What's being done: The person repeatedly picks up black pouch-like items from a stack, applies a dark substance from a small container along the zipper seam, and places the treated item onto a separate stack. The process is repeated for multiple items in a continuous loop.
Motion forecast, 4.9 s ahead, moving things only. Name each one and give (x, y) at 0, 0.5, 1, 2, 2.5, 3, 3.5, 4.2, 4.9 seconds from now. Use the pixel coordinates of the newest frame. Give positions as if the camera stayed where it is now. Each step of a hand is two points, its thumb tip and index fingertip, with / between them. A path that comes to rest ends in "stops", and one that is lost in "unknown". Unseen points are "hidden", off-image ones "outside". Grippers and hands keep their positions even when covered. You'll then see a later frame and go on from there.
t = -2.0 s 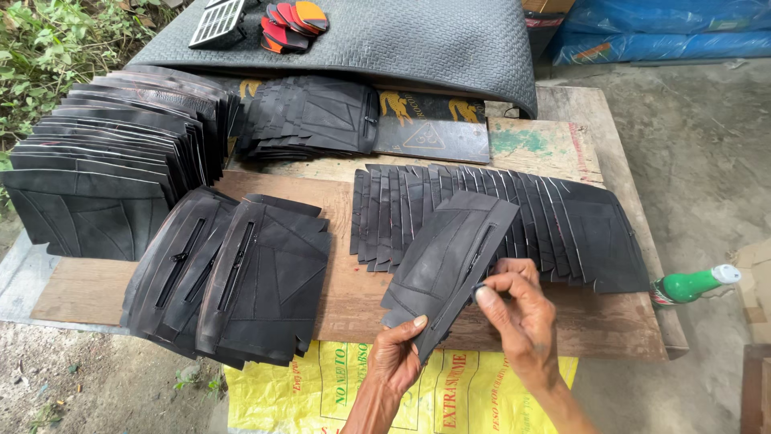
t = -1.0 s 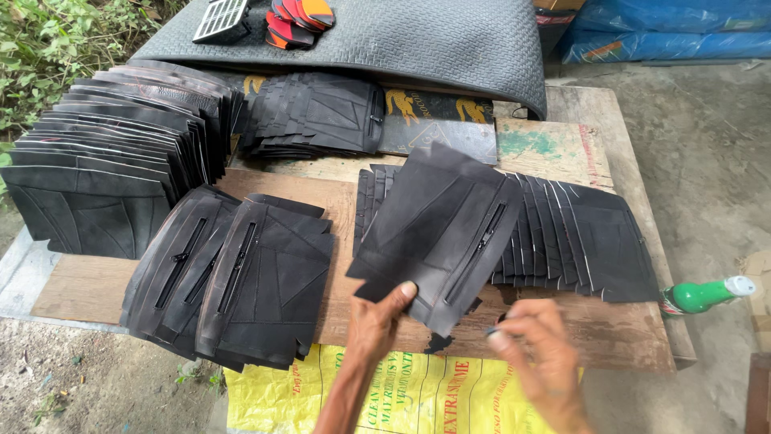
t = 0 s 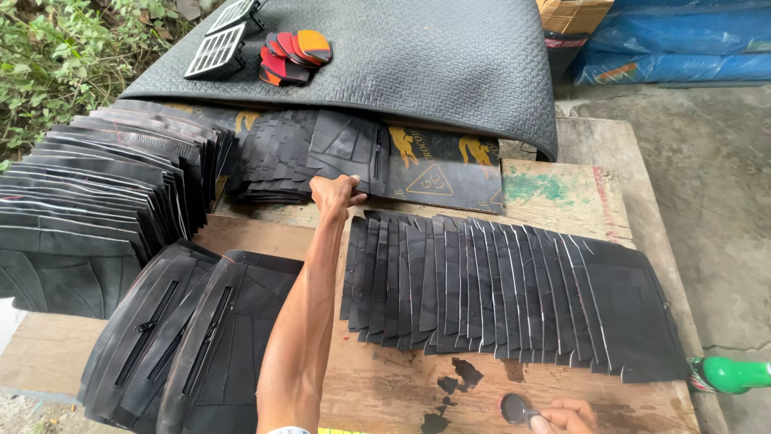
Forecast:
black zippered leather pouch panel: (227, 341) (227, 341) (227, 341) (251, 342) (262, 322) (280, 303) (433, 319) (438, 324) (432, 316)
small dark sponge applicator: (532, 416) (534, 416) (538, 410) (518, 399) (512, 398) (523, 412) (489, 390) (477, 387) (452, 424)
left hand: (354, 173)/(348, 181) (337, 177)/(324, 185) (334, 184)/(329, 191) (254, 310)/(270, 284) (222, 353)/(217, 325) (241, 365)/(240, 357) (417, 386)/(423, 364) (423, 393)/(423, 358) (418, 381)/(422, 354)
right hand: (538, 416)/(545, 412) (537, 417)/(543, 414) (544, 414)/(546, 412) (526, 404)/(521, 398) (518, 408)/(516, 400) (530, 419)/(529, 407) (496, 397)/(492, 389) (479, 399)/(476, 395) outside

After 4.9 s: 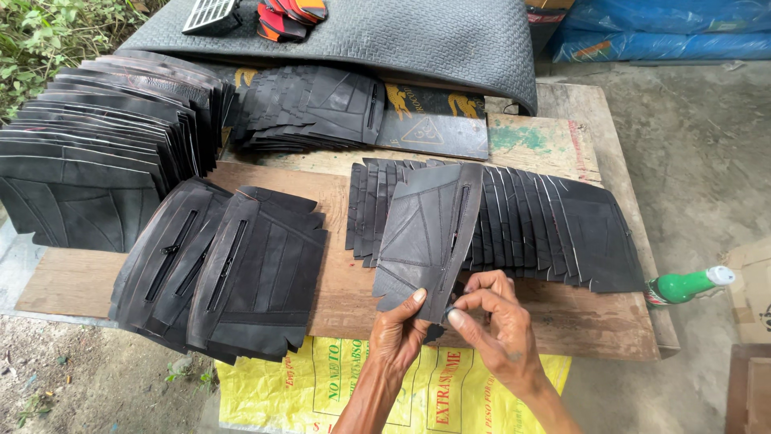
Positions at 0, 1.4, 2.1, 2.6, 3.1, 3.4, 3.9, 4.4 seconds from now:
black zippered leather pouch panel: (430, 244) (433, 264) (438, 278) (439, 291) stops
small dark sponge applicator: (451, 313) (472, 292) (493, 269) (516, 244) (517, 245) (522, 245) (507, 253) (521, 245)
left hand: (419, 294)/(421, 278) (415, 318)/(415, 298) (413, 331)/(415, 305) (413, 344)/(421, 319) stops
right hand: (452, 329)/(454, 325) (478, 292)/(479, 290) (497, 271)/(495, 271) (518, 249)/(515, 243) (521, 249)/(517, 242) (528, 250)/(519, 242) (512, 259)/(501, 253) (527, 250)/(519, 243)

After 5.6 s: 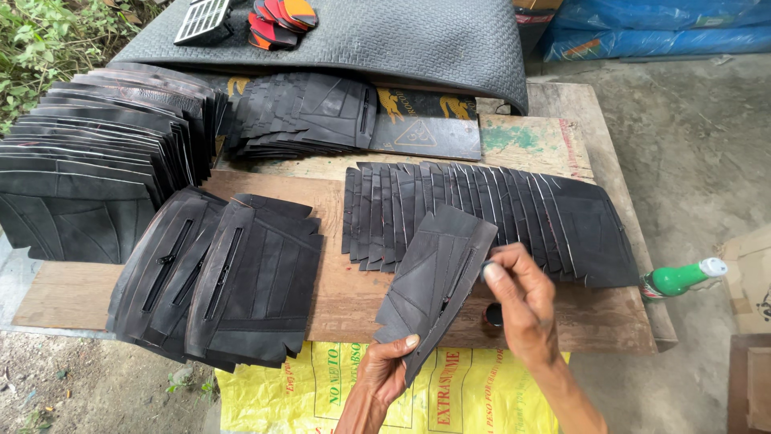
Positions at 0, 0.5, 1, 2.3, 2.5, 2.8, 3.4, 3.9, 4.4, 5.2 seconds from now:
black zippered leather pouch panel: (436, 286) (437, 272) (440, 259) (443, 244) (441, 242) (436, 238) (332, 113) (349, 118) (348, 115) (344, 111)
small dark sponge applicator: (488, 266) (471, 291) (485, 267) (485, 269) (474, 281) (449, 310) (515, 327) (515, 345) (510, 345) (529, 337)
left hand: (412, 340)/(419, 319) (417, 327)/(422, 305) (420, 316)/(423, 292) (426, 301)/(425, 277) (424, 297)/(428, 277) (423, 289)/(425, 272) (335, 152)/(312, 149) (353, 149)/(318, 154) (350, 134)/(339, 134) (316, 145)/(309, 137)
right hand: (490, 272)/(486, 276) (475, 294)/(472, 298) (485, 275)/(481, 279) (488, 276)/(482, 278) (482, 277)/(479, 282) (453, 314)/(454, 313) (520, 333)/(522, 332) (517, 343)/(522, 344) (511, 342)/(514, 343) (531, 331)/(534, 332)

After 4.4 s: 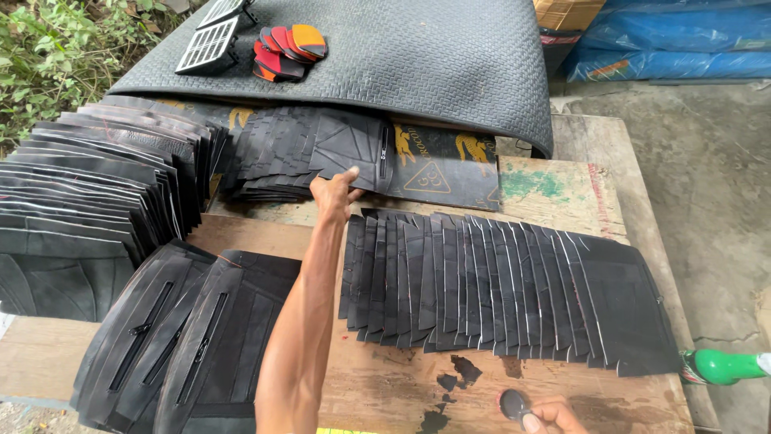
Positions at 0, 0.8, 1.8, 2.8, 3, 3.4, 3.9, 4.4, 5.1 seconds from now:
black zippered leather pouch panel: (227, 341) (227, 341) (234, 363) (417, 314) (441, 320) (446, 316) (442, 312) (454, 327) (455, 334)
small dark sponge applicator: (526, 416) (549, 412) (521, 406) (496, 420) (488, 396) (471, 414) outside (485, 407) (503, 384)
left hand: (354, 170)/(342, 169) (312, 192)/(305, 181) (231, 358)/(244, 316) (394, 376)/(391, 353) (421, 389)/(417, 351) (424, 383)/(425, 351) (421, 378)/(426, 351) (425, 392)/(433, 367) (424, 400)/(434, 377)
right hand: (527, 412)/(531, 413) (552, 406)/(555, 407) (531, 414)/(526, 405) (505, 430)/(502, 421) (497, 406)/(493, 401) (475, 424)/(472, 420) outside (490, 411)/(491, 407) (505, 389)/(507, 390)

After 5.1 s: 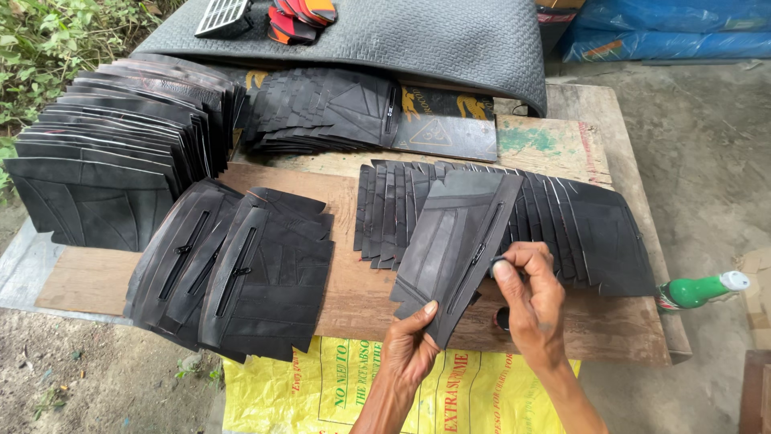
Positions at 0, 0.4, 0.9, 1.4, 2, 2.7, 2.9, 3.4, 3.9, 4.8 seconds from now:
black zippered leather pouch panel: (457, 253) (453, 270) (456, 288) (455, 289) (455, 281) (456, 280) (412, 257) (407, 255) (435, 264) (438, 255)
small dark sponge applicator: (498, 264) (511, 249) (532, 234) (531, 238) (510, 262) (539, 237) (480, 291) (447, 327) (494, 270) (466, 293)
left hand: (431, 304)/(438, 292) (427, 321)/(429, 303) (422, 342)/(428, 335) (423, 340)/(429, 329) (425, 332)/(431, 321) (423, 332)/(425, 305) (387, 315)/(391, 290) (381, 309)/(389, 293) (407, 317)/(412, 296) (416, 308)/(424, 296)
right hand: (499, 266)/(500, 270) (512, 254)/(510, 255) (538, 238)/(529, 233) (538, 240)/(529, 234) (511, 266)/(506, 268) (543, 241)/(538, 238) (477, 295)/(477, 290) (444, 331)/(450, 330) (504, 276)/(497, 275) (467, 299)/(466, 301)

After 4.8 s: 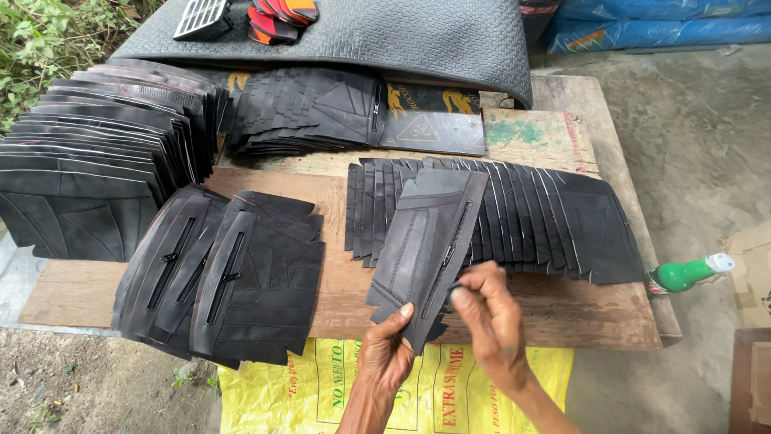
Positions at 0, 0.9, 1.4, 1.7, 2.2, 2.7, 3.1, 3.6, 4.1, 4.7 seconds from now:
black zippered leather pouch panel: (428, 253) (430, 253) (424, 250) (428, 265) (443, 276) (444, 278) (437, 267) (428, 253) (426, 252) (381, 191)
small dark sponge applicator: (455, 291) (460, 285) (430, 334) (496, 261) (511, 234) (515, 231) (531, 234) (450, 300) (458, 288) (510, 293)
left hand: (407, 308)/(415, 295) (408, 308)/(417, 297) (404, 303)/(411, 292) (401, 316)/(408, 304) (413, 329)/(415, 304) (412, 329)/(414, 303) (409, 321)/(414, 304) (409, 304)/(418, 293) (409, 305)/(418, 294) (364, 237)/(359, 226)
right hand: (456, 297)/(455, 299) (462, 291)/(471, 285) (431, 339)/(436, 340) (503, 267)/(500, 269) (520, 234)/(515, 229) (521, 235)/(517, 229) (534, 237)/(528, 233) (456, 297)/(458, 302) (462, 291)/(457, 296) (516, 299)/(515, 300)

